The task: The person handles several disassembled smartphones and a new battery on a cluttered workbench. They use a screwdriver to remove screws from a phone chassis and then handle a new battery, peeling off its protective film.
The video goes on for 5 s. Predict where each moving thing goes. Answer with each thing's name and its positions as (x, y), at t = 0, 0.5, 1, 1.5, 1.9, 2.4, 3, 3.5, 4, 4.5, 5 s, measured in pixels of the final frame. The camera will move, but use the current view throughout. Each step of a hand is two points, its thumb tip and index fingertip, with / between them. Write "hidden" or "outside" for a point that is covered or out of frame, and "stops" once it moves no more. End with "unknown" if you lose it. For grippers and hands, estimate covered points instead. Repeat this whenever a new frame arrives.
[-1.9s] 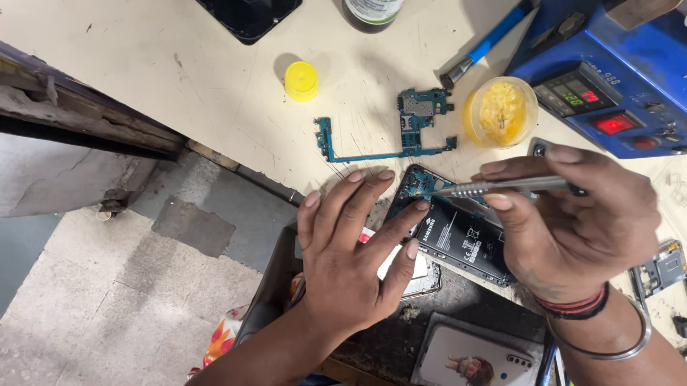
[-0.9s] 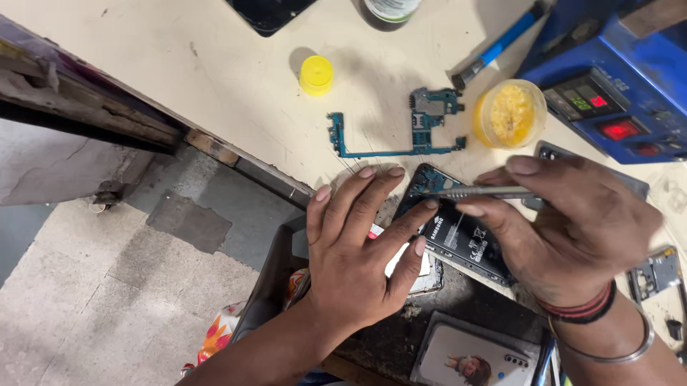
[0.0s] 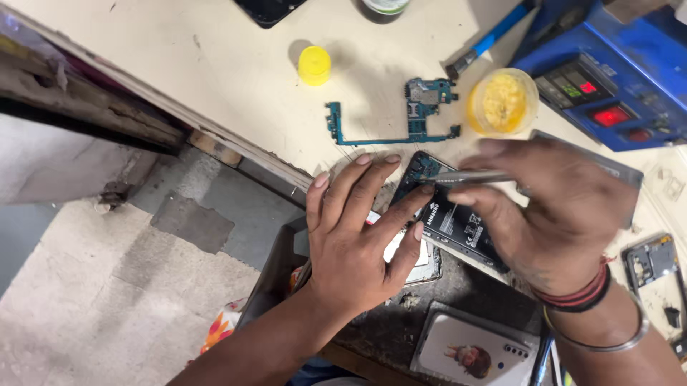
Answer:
silver precision knife: (478, 177) (472, 179) (469, 175) (528, 240) outside outside (517, 316) (519, 323) stops
left hand: (418, 224)/(424, 190) (419, 226)/(422, 191) (418, 224)/(422, 192) (413, 232)/(420, 199) (433, 343)/(451, 326) outside outside/(240, 362) outside/(215, 355) outside/(219, 359) outside outside/(462, 370)
right hand: (454, 190)/(473, 154) (452, 189)/(481, 140) (442, 188)/(469, 144) (515, 265)/(597, 258) outside outside (554, 373)/(549, 358) outside outside outside outside

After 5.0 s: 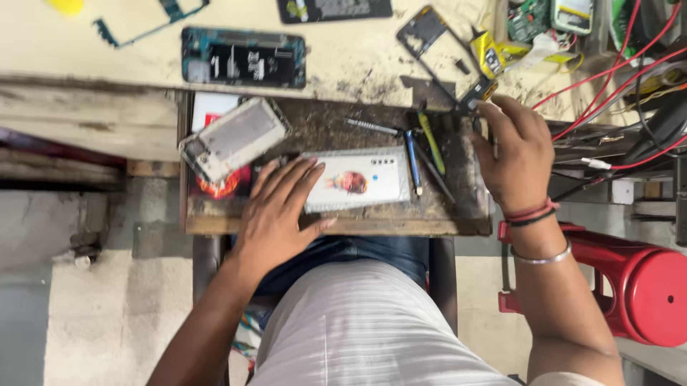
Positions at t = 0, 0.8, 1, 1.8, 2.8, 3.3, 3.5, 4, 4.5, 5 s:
yellow glue tube: (488, 54) (488, 54) (488, 54) (555, 65) (562, 71) (489, 51) (476, 41) (470, 34) (470, 34) (459, 31)
dark phone back cover: (335, 7) (335, 7) (335, 7) (335, 7) outside stops
black phone midframe with orange edge: (447, 58) (447, 58) (447, 58) (452, 15) outside outside outside outside stops
left hand: (329, 221)/(318, 166) (326, 212)/(313, 162) (325, 212)/(314, 164) (458, 108)/(468, 80) (415, 75)/(431, 52) (394, 50)/(414, 22) (389, 45)/(408, 20) (358, 58)/(391, 39) (368, 97)/(377, 68) (368, 121)/(373, 89)
right hand: (474, 136)/(483, 111) (482, 100)/(487, 78) (484, 101)/(493, 81) (555, 93)/(567, 89) (561, 95)/(573, 91) (503, 88)/(505, 74) (488, 75)/(486, 60) (471, 103)/(500, 70) (437, 117)/(472, 71) (481, 58)/(475, 50)

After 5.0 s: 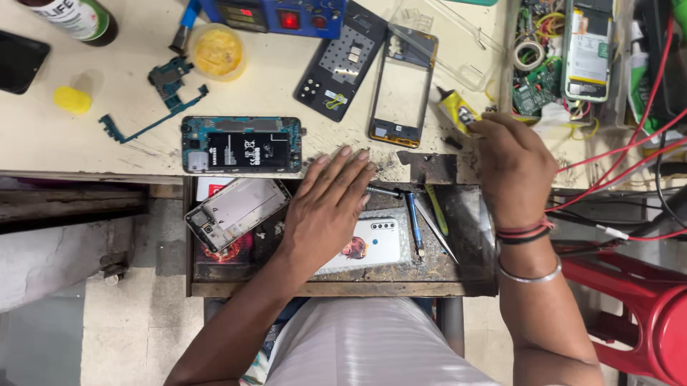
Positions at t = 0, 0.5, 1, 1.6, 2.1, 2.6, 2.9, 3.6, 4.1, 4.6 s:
yellow glue tube: (459, 112) (460, 100) (484, 92) (443, 111) stops
left hand: (367, 196)/(371, 166) (365, 200)/(355, 156) (366, 202)/(354, 157) (367, 200)/(357, 156) (365, 201)/(355, 160) (367, 212)/(355, 167) (362, 224)/(349, 182) (344, 247)/(343, 214) (336, 268)/(332, 226) (339, 277)/(329, 227)
right hand: (484, 135)/(477, 129) (483, 126)/(480, 117) (502, 126)/(503, 112) (466, 154)/(489, 117) (462, 176)/(483, 139) (448, 194)/(495, 149) (429, 214)/(468, 165) (440, 232)/(452, 201) (421, 250)/(435, 215) (438, 255)/(450, 224)

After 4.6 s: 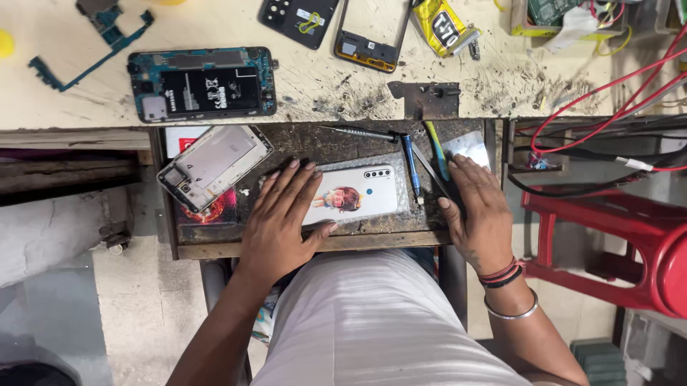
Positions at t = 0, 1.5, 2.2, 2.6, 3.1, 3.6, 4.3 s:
left hand: (333, 227)/(318, 174) (324, 213)/(310, 171) (323, 213)/(309, 172) (327, 216)/(311, 173) (322, 216)/(314, 187) (332, 160)/(331, 144) (308, 14)/outside
right hand: (438, 197)/(452, 163) (427, 199)/(432, 174) (425, 199)/(430, 174) (424, 194)/(430, 171) stops

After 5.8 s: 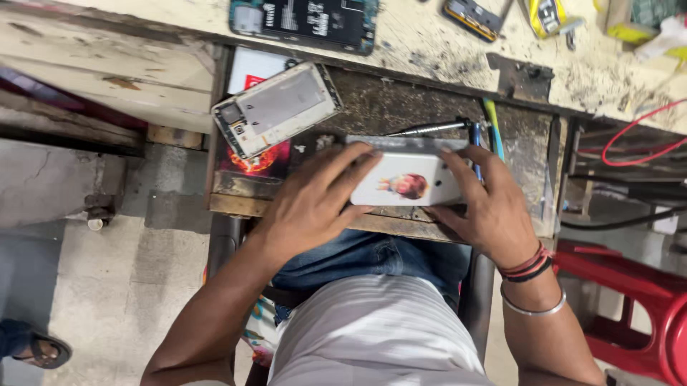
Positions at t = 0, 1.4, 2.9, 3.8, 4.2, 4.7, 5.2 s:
opened Samsung phone chassis with battery: (303, 18) (303, 18) (413, 81) (484, 196) (488, 195) (466, 204) (453, 209)
white phone with cartoon picture: (406, 179) (392, 249) (410, 172) (425, 167) stops
silver-white phone rear housing: (276, 109) (276, 109) (276, 109) (280, 117) (325, 143) (381, 167) (397, 230)
left hand: (367, 209)/(376, 152) (370, 250)/(377, 239) (355, 106)/(349, 84) (268, 161)/(225, 104) (306, 191)/(273, 114) (360, 213)/(338, 141) (390, 222)/(390, 176)
right hand: (434, 211)/(446, 152) (453, 257)/(447, 230) (416, 141)/(423, 106) (488, 196)/(482, 182) (499, 193)/(495, 171) (474, 209)/(469, 182) (458, 213)/(448, 189)

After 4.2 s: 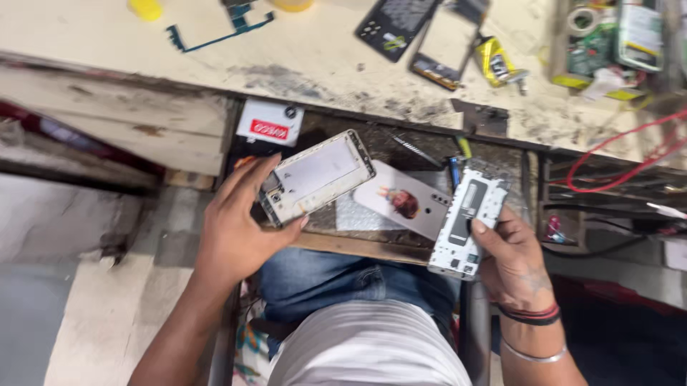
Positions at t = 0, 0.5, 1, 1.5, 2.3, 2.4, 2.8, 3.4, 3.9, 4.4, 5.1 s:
opened Samsung phone chassis with battery: (469, 224) (447, 233) (435, 238) (425, 255) (413, 262) (409, 262) (381, 291) (350, 306) (351, 295) (339, 286) (408, 232)
silver-white phone rear housing: (317, 178) (366, 199) (384, 258) (401, 245) (404, 256) (404, 257) (385, 282) (363, 300) (356, 290) (349, 277) (403, 229)
left hand: (301, 221)/(273, 155) (350, 241)/(329, 177) (378, 250)/(378, 208) (379, 225)/(391, 199) (377, 242)/(392, 223) (375, 244)/(393, 228) (344, 254)/(366, 247) (319, 272)/(334, 260) (319, 255)/(339, 247) (300, 245)/(313, 221) (365, 225)/(363, 191)
right hand: (479, 222)/(474, 203) (455, 237)/(450, 213) (441, 241)/(432, 219) (433, 257)/(437, 221) (414, 252)/(430, 217) (411, 252)/(425, 219) (408, 255)/(413, 228) (430, 222)/(443, 200) unknown

